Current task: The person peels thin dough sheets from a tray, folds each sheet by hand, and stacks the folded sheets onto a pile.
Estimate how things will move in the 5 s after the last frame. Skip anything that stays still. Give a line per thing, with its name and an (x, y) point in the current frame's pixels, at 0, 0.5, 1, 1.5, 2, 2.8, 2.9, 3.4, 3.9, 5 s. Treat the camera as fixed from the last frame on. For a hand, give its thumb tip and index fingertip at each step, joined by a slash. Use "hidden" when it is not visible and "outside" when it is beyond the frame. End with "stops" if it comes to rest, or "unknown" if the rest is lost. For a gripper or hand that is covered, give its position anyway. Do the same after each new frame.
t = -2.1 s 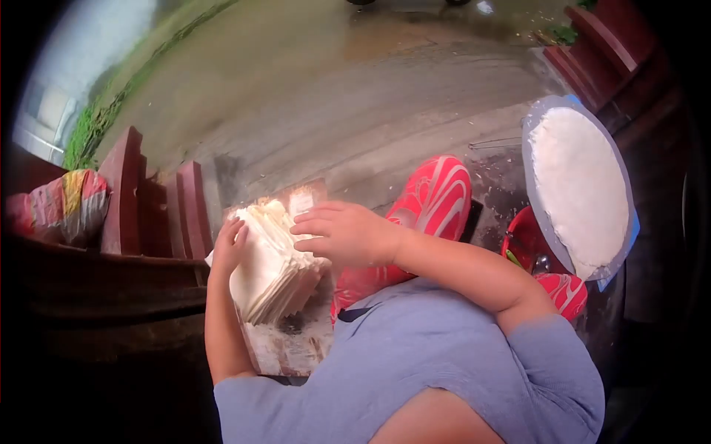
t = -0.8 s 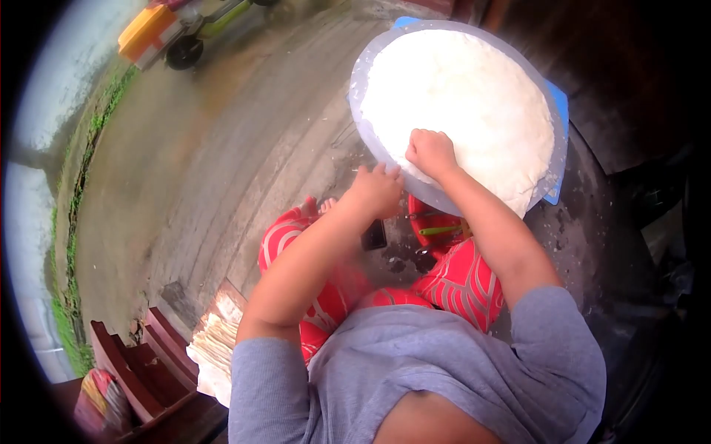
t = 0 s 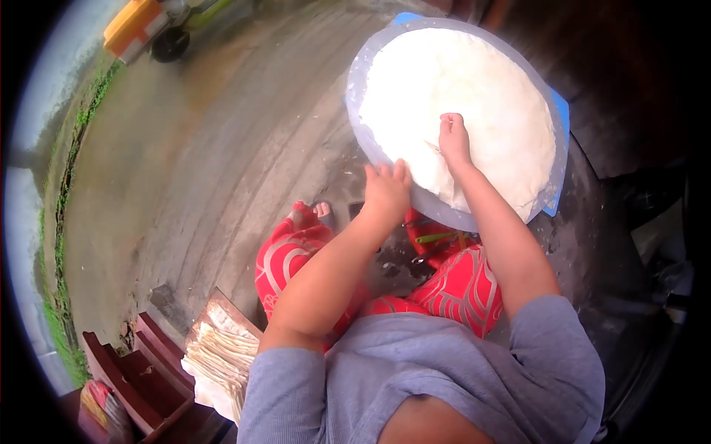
thin white dough sheet: (458, 114) (443, 110) (440, 103) (452, 116) (451, 106) (619, 220) (629, 236) (608, 169) (550, 167) (520, 133)
left hand: (400, 203)/(404, 167) (400, 193)/(400, 169) (406, 195)/(400, 172) (404, 195)/(401, 167) (404, 192)/(400, 166) (522, 201)/(525, 200) (549, 215)/(552, 209) (517, 27)/(522, 34) (401, 173)/(406, 167) (388, 162)/(393, 154)
right hand: (440, 117)/(444, 118) (452, 109)/(455, 108) (416, 71)/(426, 72) (475, 65)/(487, 54) (480, 42)/(484, 43) unknown

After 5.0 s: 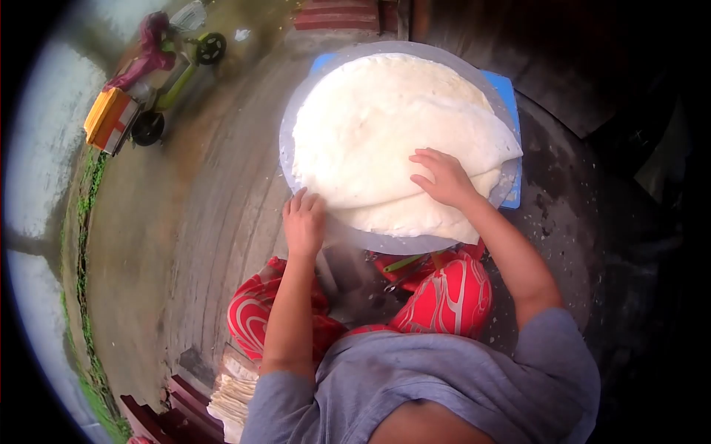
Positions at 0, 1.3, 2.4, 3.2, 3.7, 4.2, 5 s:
thin white dough sheet: (400, 153) (425, 179) (441, 184) (455, 176) (449, 173) (419, 166) (436, 165)
left hand: (318, 212)/(321, 203) (348, 227)/(347, 228) (405, 138)/(406, 135) (477, 138)/(481, 133) (498, 199)/(495, 166) (453, 252)/(460, 237) (414, 173)/(405, 168)
right hand: (415, 178)/(412, 159) (532, 197)/(516, 186) (531, 201)/(525, 195) (534, 200)/(529, 196) (538, 200)/(530, 198) (437, 215)/(438, 196) (443, 187)/(438, 174)

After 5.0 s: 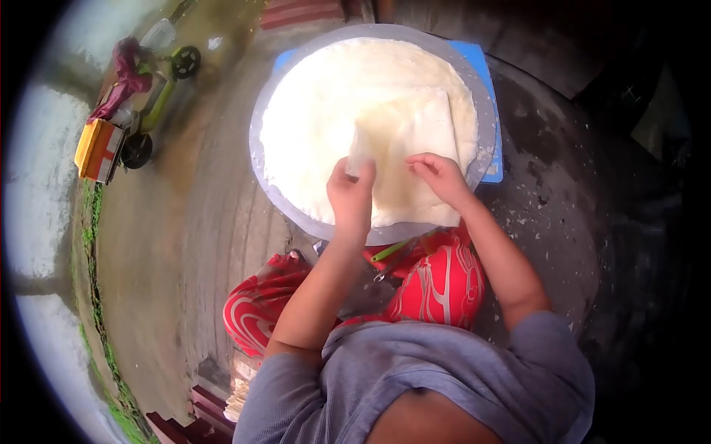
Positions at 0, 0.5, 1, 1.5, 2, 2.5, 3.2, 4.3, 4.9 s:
thin white dough sheet: (400, 150) (410, 151) (413, 150) (388, 158) (213, 307) (178, 433) outside (246, 428) (246, 428)
thin white dough sheet: (322, 105) (322, 105) (322, 105) (322, 105) (322, 105) (322, 105) (322, 105) (322, 105) (348, 144)
left hand: (373, 162)/(366, 158) (395, 182)/(391, 159) (413, 198)/(407, 168) (351, 193)/(350, 184) (181, 343)/(191, 321) outside outside outside (223, 396)/(212, 385)
right hand: (412, 171)/(406, 158) (431, 165)/(429, 140) (441, 171)/(458, 147) (411, 147)/(411, 124) (181, 331)/(174, 281) (162, 434)/(165, 433) outside (232, 430)/(224, 431) (358, 225)/(352, 209)

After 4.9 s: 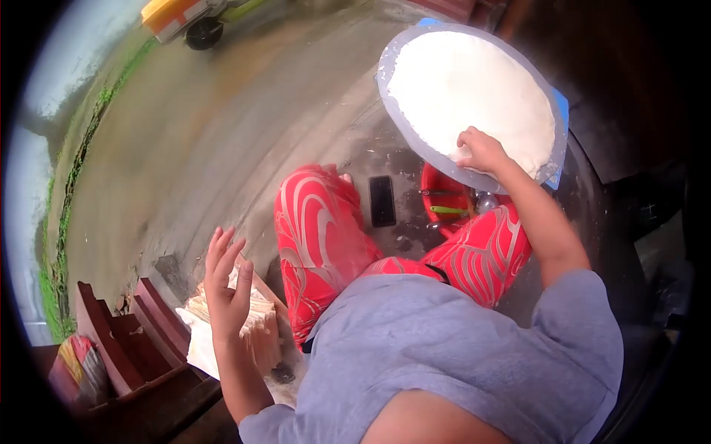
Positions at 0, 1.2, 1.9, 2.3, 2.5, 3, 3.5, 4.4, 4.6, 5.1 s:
thin white dough sheet: (472, 102) (478, 102) (476, 102) (477, 99) (489, 85) (476, 95) (474, 95) (470, 97) (470, 100) (465, 88)
left hand: (248, 263)/(244, 242) (451, 189)/(458, 172) (444, 177)/(447, 159) (437, 162)/(438, 147) (426, 113)/(420, 101) (411, 110)/(402, 103) (431, 152)/(431, 133) (433, 175)/(440, 147) (435, 169)/(437, 148) (440, 163)/(436, 132)
right hand: (461, 159)/(462, 146) (497, 136)/(491, 125) (493, 121)/(493, 119) (490, 112)/(492, 115) (445, 126)/(449, 131) (440, 157)/(442, 141) (455, 140)/(454, 141) (465, 110)/(473, 118) (478, 106)/(482, 113) (438, 79)/(445, 83)

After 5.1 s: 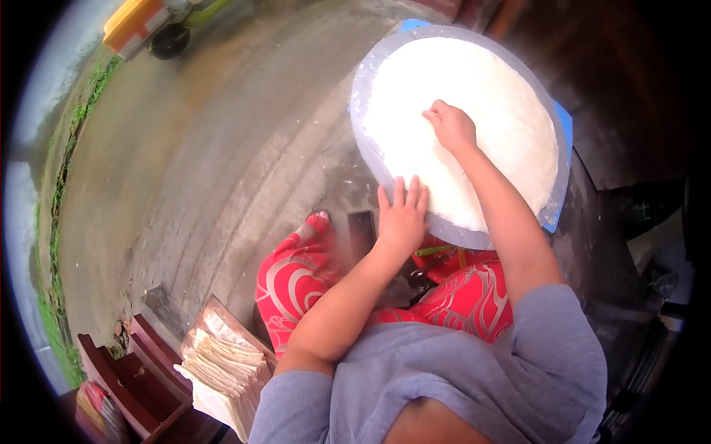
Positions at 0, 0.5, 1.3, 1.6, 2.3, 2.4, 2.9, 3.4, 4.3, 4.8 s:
thin white dough sheet: (461, 128) (454, 132) (482, 139) (578, 180) (619, 217) (601, 183) (523, 156) (509, 235) (528, 239) (524, 241)
left hand: (426, 223)/(423, 186) (420, 224)/(423, 188) (456, 228)/(449, 197) (499, 213)/(514, 243) (567, 137)/(566, 119) (531, 86)/(532, 80) (399, 171)/(398, 144) (410, 270)/(413, 260) (435, 269)/(439, 263) (413, 261)/(432, 243)
right hand: (426, 114)/(435, 117) (447, 76)/(457, 63) (607, 143)/(596, 143) (673, 225)/(665, 215) unknown

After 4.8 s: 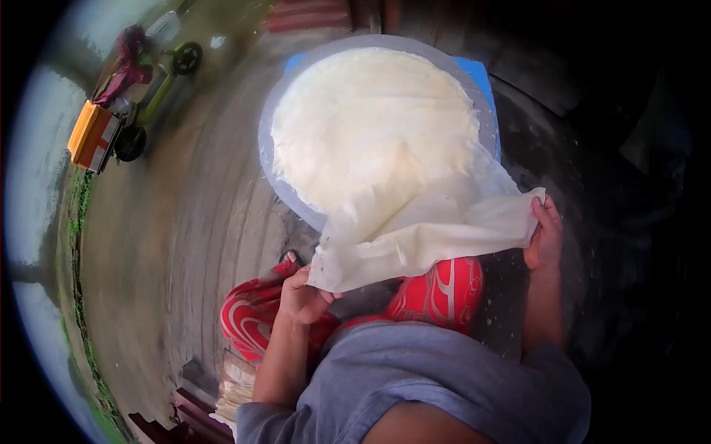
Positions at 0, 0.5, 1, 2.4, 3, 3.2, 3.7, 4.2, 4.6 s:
thin white dough sheet: (417, 216) (391, 212) (366, 228) (392, 179) (385, 183) (386, 188) (383, 158) (390, 148) (392, 148)
left hand: (308, 271)/(328, 251) (284, 257)/(302, 232) (259, 283)/(264, 258) (316, 242)/(320, 234) (288, 219)/(294, 217) (308, 243)/(314, 240) (278, 202)/(297, 190) (340, 216)/(326, 185) (322, 206)/(318, 189)
right hand: (538, 199)/(532, 190) (561, 166)/(548, 153) (559, 129)/(541, 122) (486, 184)/(480, 181) (485, 204)/(481, 202) (484, 208)/(482, 210) (485, 127)/(473, 123) (476, 141)/(476, 161) (519, 87)/(514, 98)

